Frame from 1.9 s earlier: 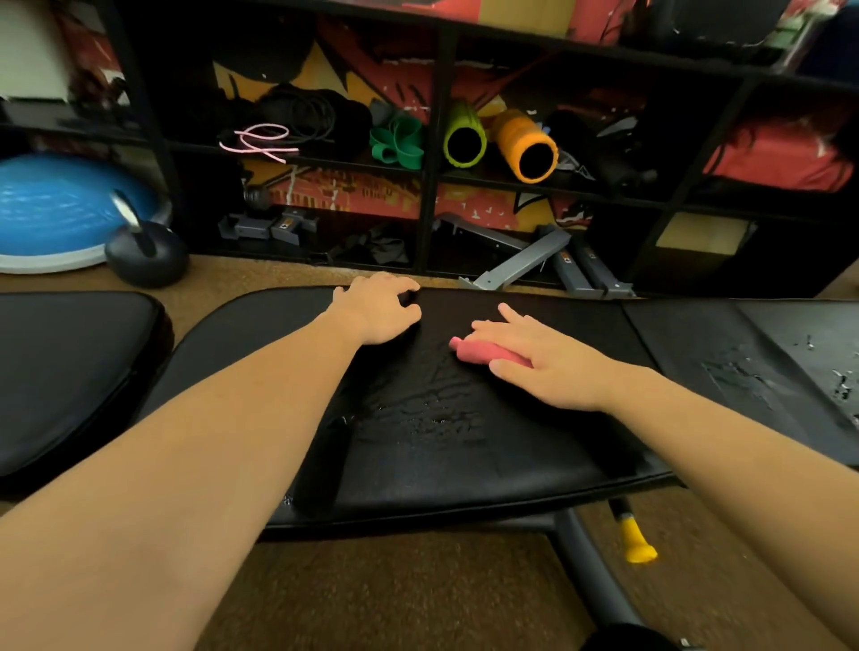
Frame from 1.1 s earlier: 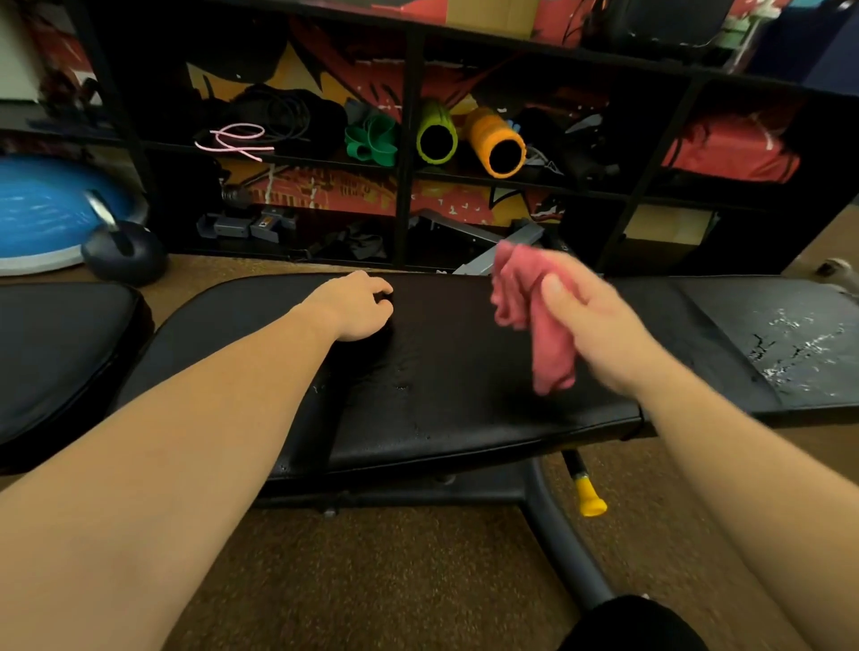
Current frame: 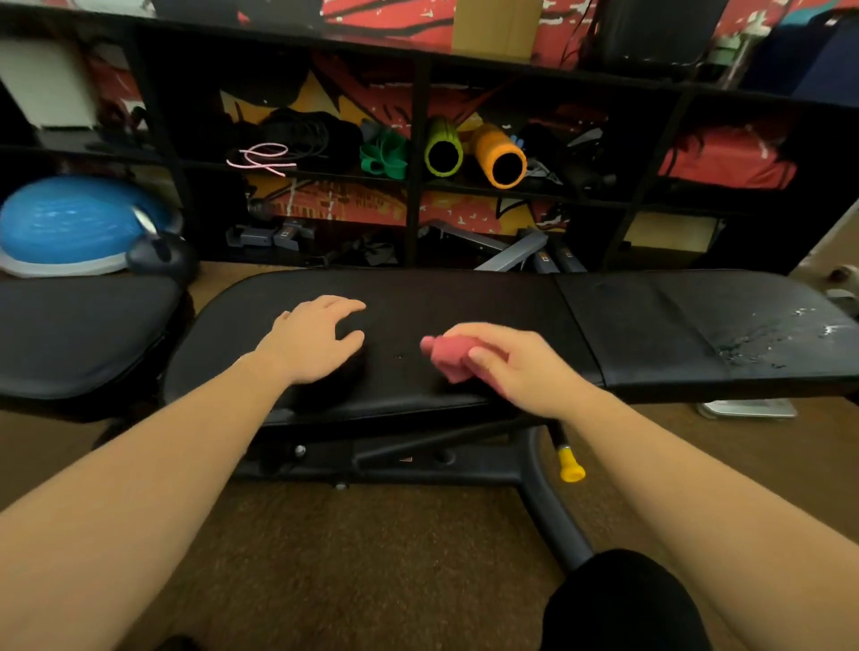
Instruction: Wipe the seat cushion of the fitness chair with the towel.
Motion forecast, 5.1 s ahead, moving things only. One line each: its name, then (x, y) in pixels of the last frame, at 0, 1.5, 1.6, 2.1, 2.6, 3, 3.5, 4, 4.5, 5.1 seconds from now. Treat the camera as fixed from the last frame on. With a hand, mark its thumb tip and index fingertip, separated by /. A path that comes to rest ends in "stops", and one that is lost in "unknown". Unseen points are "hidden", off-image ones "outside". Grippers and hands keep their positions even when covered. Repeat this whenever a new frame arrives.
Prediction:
pink towel: (459, 357) (530, 360) (500, 367) (397, 370) (295, 408) (323, 370) (248, 393) (331, 360) (357, 278) (309, 289)
left hand: (360, 329)/(363, 303) (344, 405)/(350, 368) (327, 397)/(335, 360) (216, 367)/(230, 342) (215, 367)/(229, 341) (163, 352)/(188, 324) (152, 352)/(179, 334) (232, 326)/(252, 322) (364, 263)/(366, 259) (290, 296)/(304, 277)
right hand: (473, 352)/(447, 334) (507, 377)/(497, 344) (476, 379)/(465, 344) (365, 375)/(357, 342) (275, 423)/(240, 414) (297, 372)/(283, 344) (221, 413)/(191, 395) (340, 327)/(318, 310) (373, 264)/(371, 237) (428, 304)/(408, 293)

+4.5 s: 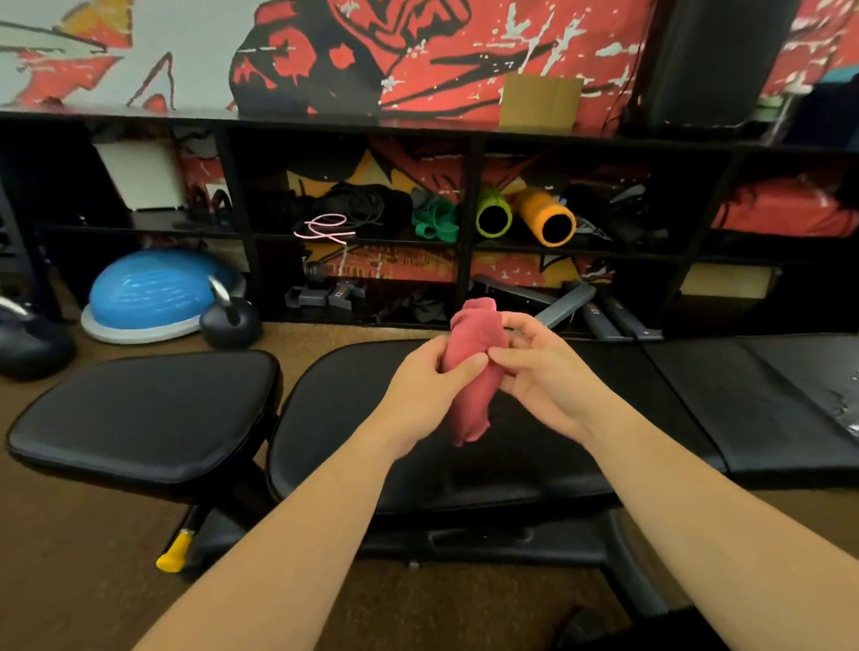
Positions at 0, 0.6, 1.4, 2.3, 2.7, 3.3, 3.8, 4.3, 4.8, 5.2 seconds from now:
pink towel: (474, 365) (400, 364) (425, 448) (321, 433) (364, 469) (479, 477) (539, 476) (352, 483) (453, 503) (588, 492)
left hand: (487, 353)/(481, 345) (385, 372)/(395, 351) (404, 468)/(423, 434) (296, 455)/(309, 424) (343, 506)/(358, 462) (475, 510)/(489, 467) (516, 507)/(499, 419) (264, 420)/(293, 406) (359, 466)/(372, 450) (386, 471)/(387, 444)
right hand: (491, 351)/(483, 324) (520, 378)/(496, 366) (496, 405)/(475, 396) (498, 467)/(480, 468) (503, 461)/(482, 450) (555, 425)/(520, 415) (540, 491)/(523, 443) (372, 485)/(354, 452) (465, 550)/(435, 538) (607, 521)/(572, 518)

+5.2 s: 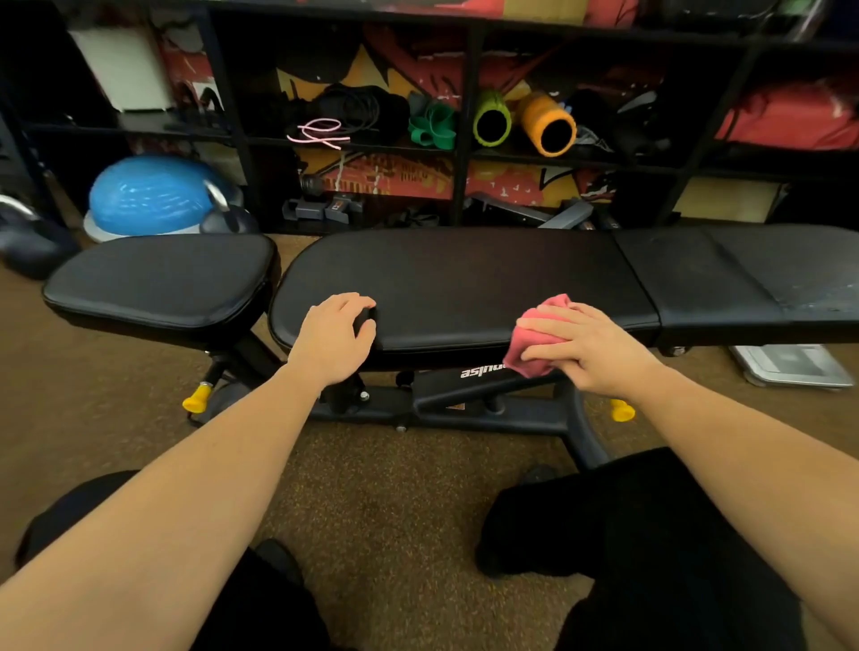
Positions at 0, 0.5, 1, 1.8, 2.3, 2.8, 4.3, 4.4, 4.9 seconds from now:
pink towel: (540, 337) (580, 284) (517, 261) (475, 269) (507, 250) (448, 250) (512, 220) (503, 181) (497, 257)
left hand: (370, 318)/(372, 300) (397, 295)/(385, 275) (396, 276)/(390, 258) (388, 258)/(387, 244) (380, 260)/(379, 243) (377, 259)/(379, 242) (362, 271)/(365, 252) stops
right hand: (552, 359)/(524, 357) (582, 284)/(567, 257) (503, 264)/(502, 246) (467, 257)/(442, 245) (497, 234)/(496, 218) (437, 238)/(423, 226) (506, 182)/(479, 185) (516, 188)/(484, 178) (506, 268)/(505, 254)

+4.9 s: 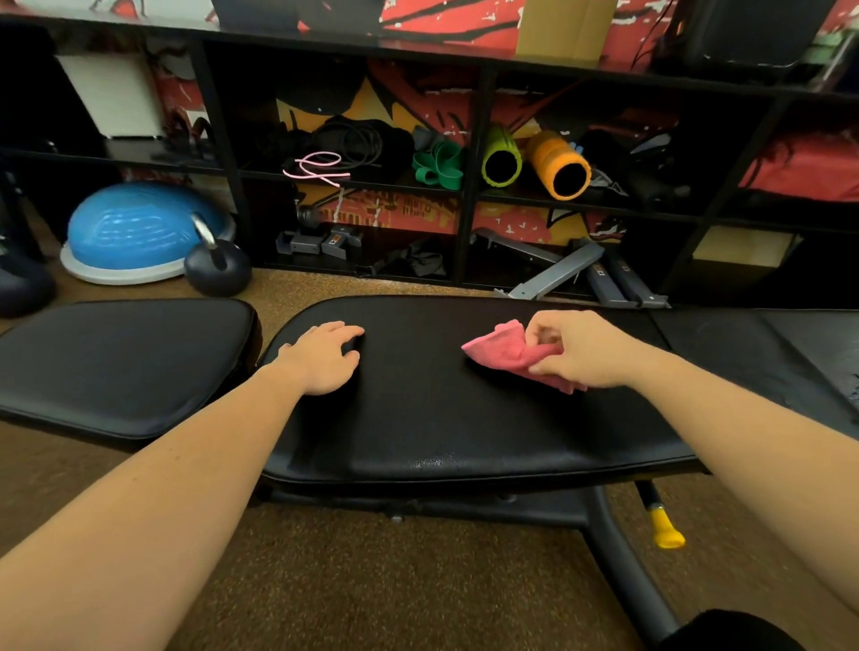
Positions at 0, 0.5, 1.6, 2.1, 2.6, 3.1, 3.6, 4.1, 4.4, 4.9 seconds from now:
pink towel: (521, 354) (525, 340) (411, 503) (471, 447) (329, 455) (317, 507) (638, 413) (498, 477) (628, 382) (513, 452)
left hand: (355, 351)/(361, 327) (356, 346)/(361, 322) (331, 384)/(338, 354) (303, 401)/(310, 371) (231, 387)/(261, 366) (287, 407)/(298, 376) (444, 428)/(437, 384) (430, 419)/(438, 384) (439, 417)/(438, 377) (438, 408)/(438, 374)
right hand: (532, 369)/(531, 353) (530, 320)/(507, 301) (406, 515)/(374, 501) (460, 472)/(440, 426) (310, 490)/(297, 437) (334, 497)/(303, 486) (627, 430)/(611, 398) (491, 495)/(457, 479) (631, 387)/(602, 363) (496, 470)/(472, 451)

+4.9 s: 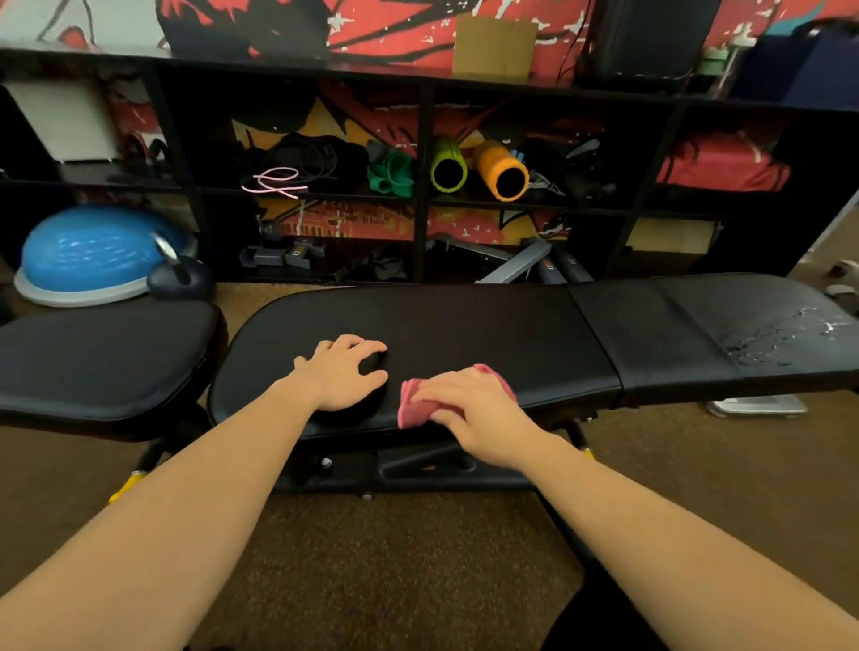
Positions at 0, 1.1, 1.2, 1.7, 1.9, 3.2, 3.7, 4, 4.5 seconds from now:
pink towel: (446, 397) (469, 333) (456, 349) (412, 374) (468, 291) (283, 316) (249, 373) (247, 426) (373, 329)
left hand: (385, 371)/(386, 345) (373, 335)/(374, 315) (371, 338)/(373, 318) (333, 349)/(335, 328) (301, 347)/(299, 323) (221, 357)/(232, 343) (182, 368)/(186, 343) (179, 371)/(183, 344) (278, 368)/(275, 339)
right hand: (432, 412)/(412, 400) (461, 346)/(436, 334) (446, 368)/(421, 350) (418, 372)/(392, 355) (468, 295)/(456, 282) (274, 328)/(257, 324) (237, 394)/(213, 386) (252, 444)/(224, 448) (372, 345)/(361, 329)

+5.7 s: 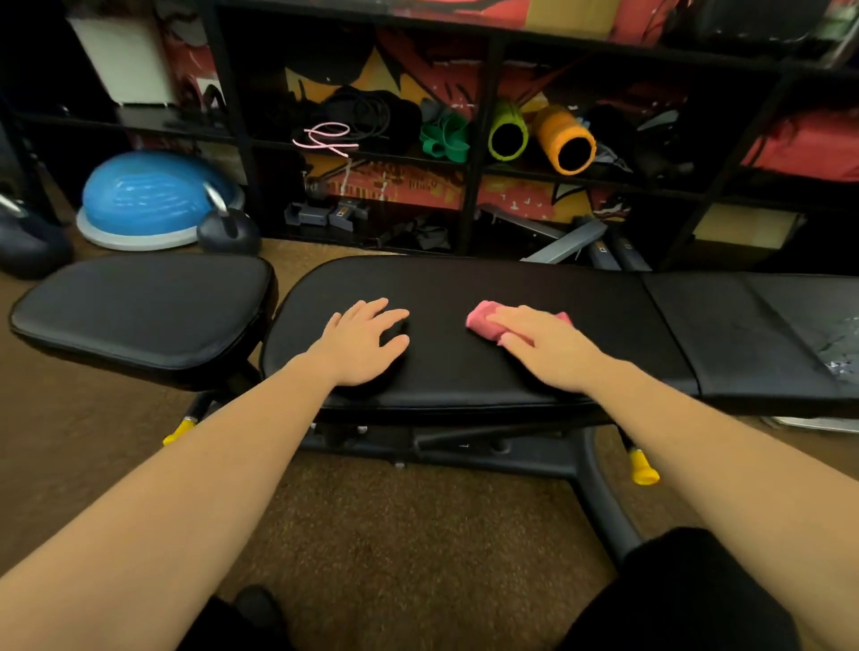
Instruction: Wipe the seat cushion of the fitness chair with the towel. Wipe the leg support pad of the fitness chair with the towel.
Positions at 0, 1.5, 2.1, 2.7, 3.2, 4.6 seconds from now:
pink towel: (506, 323) (632, 311) (763, 343) (706, 275) (698, 309) (642, 292)
left hand: (403, 336)/(404, 308) (563, 282)/(562, 262) (667, 299)/(662, 274) (660, 299)/(651, 267) (642, 298)/(640, 270) (593, 303)/(591, 272)
right hand: (506, 339)/(489, 318) (633, 332)/(611, 308) (770, 348)/(757, 314) (699, 282)/(685, 269) (706, 323)/(670, 316) (646, 320)/(621, 291)

